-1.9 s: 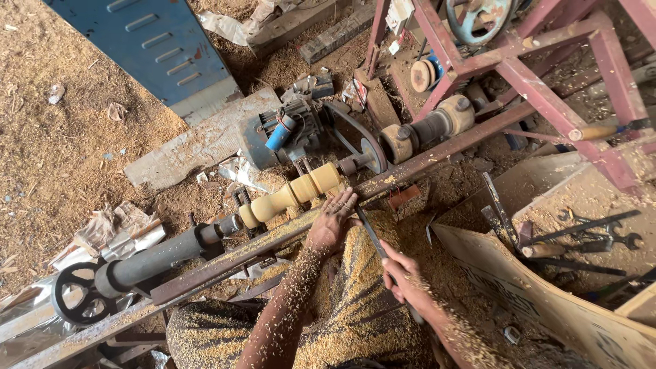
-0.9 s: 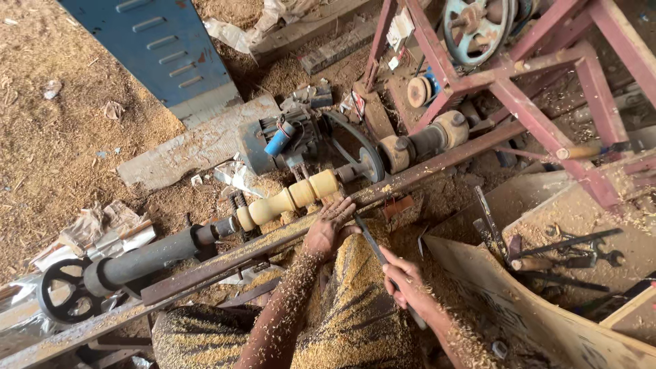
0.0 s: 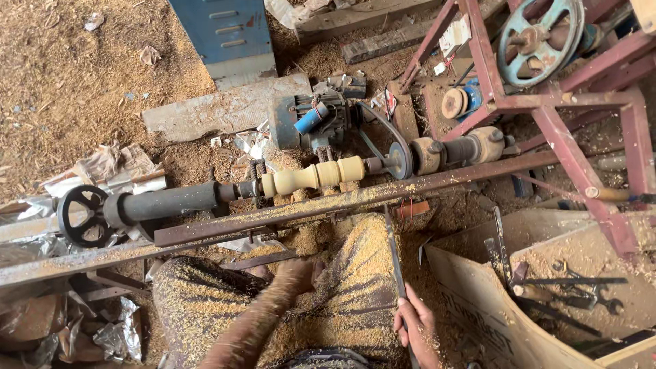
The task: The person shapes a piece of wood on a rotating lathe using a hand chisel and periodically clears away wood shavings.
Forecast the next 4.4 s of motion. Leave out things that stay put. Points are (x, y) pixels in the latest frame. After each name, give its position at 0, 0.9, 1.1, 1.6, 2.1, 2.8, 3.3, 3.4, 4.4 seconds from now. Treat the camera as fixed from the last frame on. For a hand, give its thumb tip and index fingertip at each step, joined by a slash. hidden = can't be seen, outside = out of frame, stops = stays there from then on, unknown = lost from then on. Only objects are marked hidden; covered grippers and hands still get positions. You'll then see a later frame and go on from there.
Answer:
long flat steel chisel: (400, 287) (465, 315) (524, 285) (494, 284) (447, 282) (359, 277) (356, 271) (357, 271) (351, 269)
left hand: (318, 288)/(311, 274) (296, 288)/(298, 285) (299, 283)/(299, 281) (323, 303)/(329, 305) (456, 324)/(465, 294) (334, 237)/(331, 217) (345, 244)/(349, 212) (346, 244)/(349, 212) (331, 242)/(338, 210)
right hand: (401, 303)/(404, 281) (466, 315)/(460, 307) (522, 287)/(515, 282) (536, 286)/(536, 280) (467, 292)/(451, 274) (361, 291)/(363, 264) (357, 281)/(359, 255) (358, 281)/(360, 256) (353, 283)/(355, 258)

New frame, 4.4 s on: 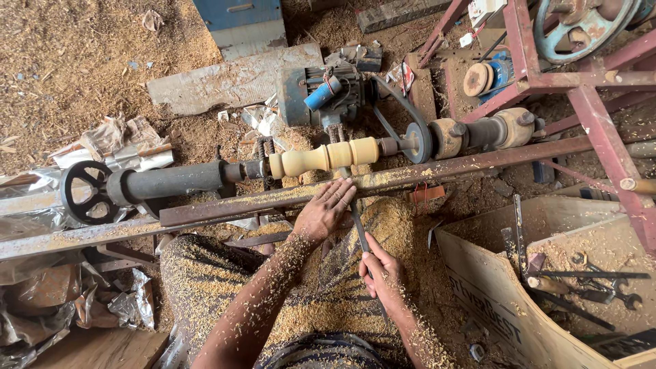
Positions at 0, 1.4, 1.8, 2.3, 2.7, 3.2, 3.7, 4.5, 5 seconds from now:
left hand: (344, 215)/(352, 183) (353, 214)/(358, 184) (348, 218)/(353, 185) (330, 214)/(349, 186) (328, 215)/(346, 186) (340, 215)/(346, 187) (334, 214)/(348, 186) (349, 216)/(357, 186) (355, 214)/(362, 186)

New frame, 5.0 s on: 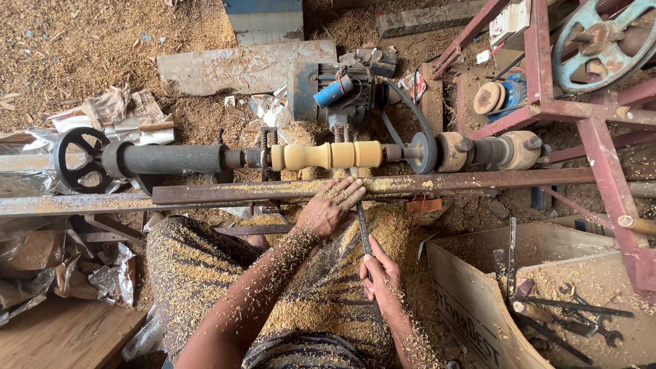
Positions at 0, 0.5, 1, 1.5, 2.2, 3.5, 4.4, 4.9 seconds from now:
long flat steel chisel: (367, 246) (365, 245) (363, 243) (359, 241) (351, 241) (371, 243) (382, 243) (386, 244)
left hand: (354, 214)/(364, 187) (355, 216)/(364, 187) (353, 213)/(361, 184) (347, 212)/(358, 183) (339, 217)/(348, 185) (362, 215)/(372, 183) (371, 215)/(380, 182) (376, 218)/(384, 183)
right hand: (367, 259)/(370, 234) (366, 258)/(369, 233) (364, 256)/(369, 232) (361, 257)/(366, 233) (352, 258)/(357, 234) (372, 256)/(375, 231) (382, 256)/(386, 232) (386, 255)/(389, 230)

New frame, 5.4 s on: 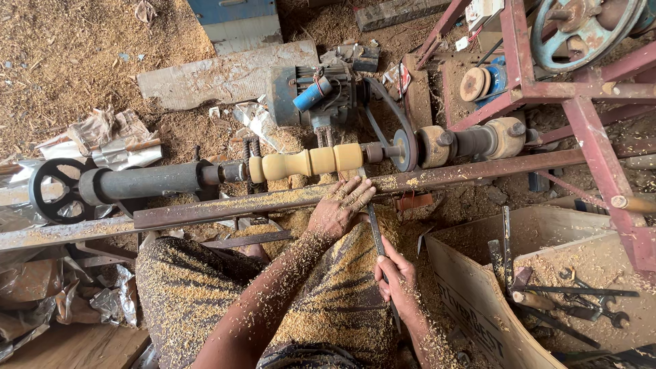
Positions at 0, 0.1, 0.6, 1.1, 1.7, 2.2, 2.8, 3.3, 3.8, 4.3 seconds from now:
long flat steel chisel: (379, 249) (380, 249) (378, 248) (372, 247) (360, 247) (358, 247) (361, 244) (367, 246) (374, 247) (376, 247)
left hand: (369, 223)/(374, 186) (369, 222)/(374, 186) (365, 220)/(372, 186) (359, 217)/(365, 185) (341, 211)/(354, 184) (342, 217)/(353, 187) (349, 215)/(356, 186) (354, 218)/(361, 187) (362, 217)/(368, 184) (363, 219)/(372, 184)
right hand: (381, 259)/(383, 235) (381, 259)/(383, 234) (380, 259)/(381, 234) (374, 260)/(378, 235) (361, 260)/(363, 234) (360, 260)/(363, 233) (363, 259)/(366, 234) (367, 259)/(370, 234) (376, 258)/(378, 233) (379, 257)/(381, 232)

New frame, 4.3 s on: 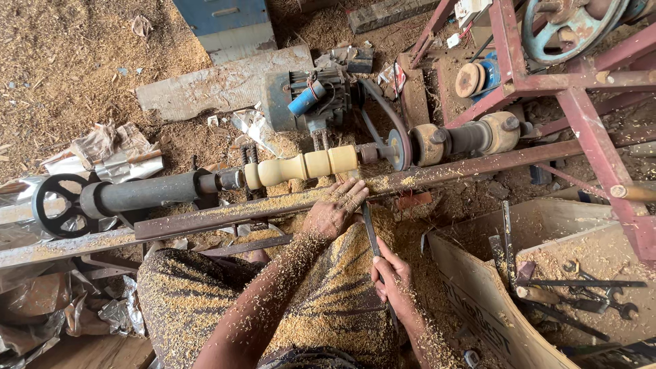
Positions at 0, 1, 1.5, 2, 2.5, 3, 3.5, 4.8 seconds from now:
long flat steel chisel: (375, 251) (373, 253) (365, 251) (355, 253) (353, 252) (355, 252) (357, 256) (372, 256)
left hand: (361, 223)/(368, 188) (360, 223)/(366, 189) (353, 223)/(357, 191) (339, 221)/(347, 192) (330, 220)/(346, 192) (338, 219)/(345, 193) (342, 223)/(348, 193) (360, 223)/(366, 188)
right hand: (378, 261)/(380, 236) (375, 262)/(377, 236) (367, 264)/(369, 238) (358, 266)/(361, 239) (356, 266)/(361, 241) (357, 264)/(359, 238) (358, 265)/(360, 238) (373, 261)/(375, 236)

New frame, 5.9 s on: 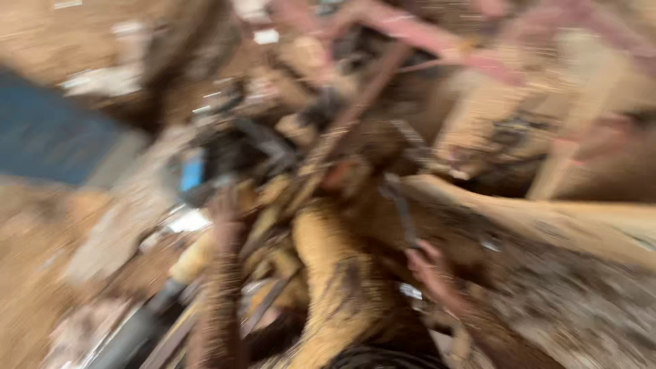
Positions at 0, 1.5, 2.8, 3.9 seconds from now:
long flat steel chisel: (410, 234) (481, 147) stops
wooden-handled chisel: hidden (440, 195) (298, 234) (308, 241)
left hand: (253, 211)/(244, 205) (308, 290)/(298, 295) (299, 229)/(290, 204) (296, 243)/(295, 238)
right hand: (409, 253)/(406, 251) (457, 167)/(449, 170) (330, 250)/(323, 222) (320, 262)/(314, 234)

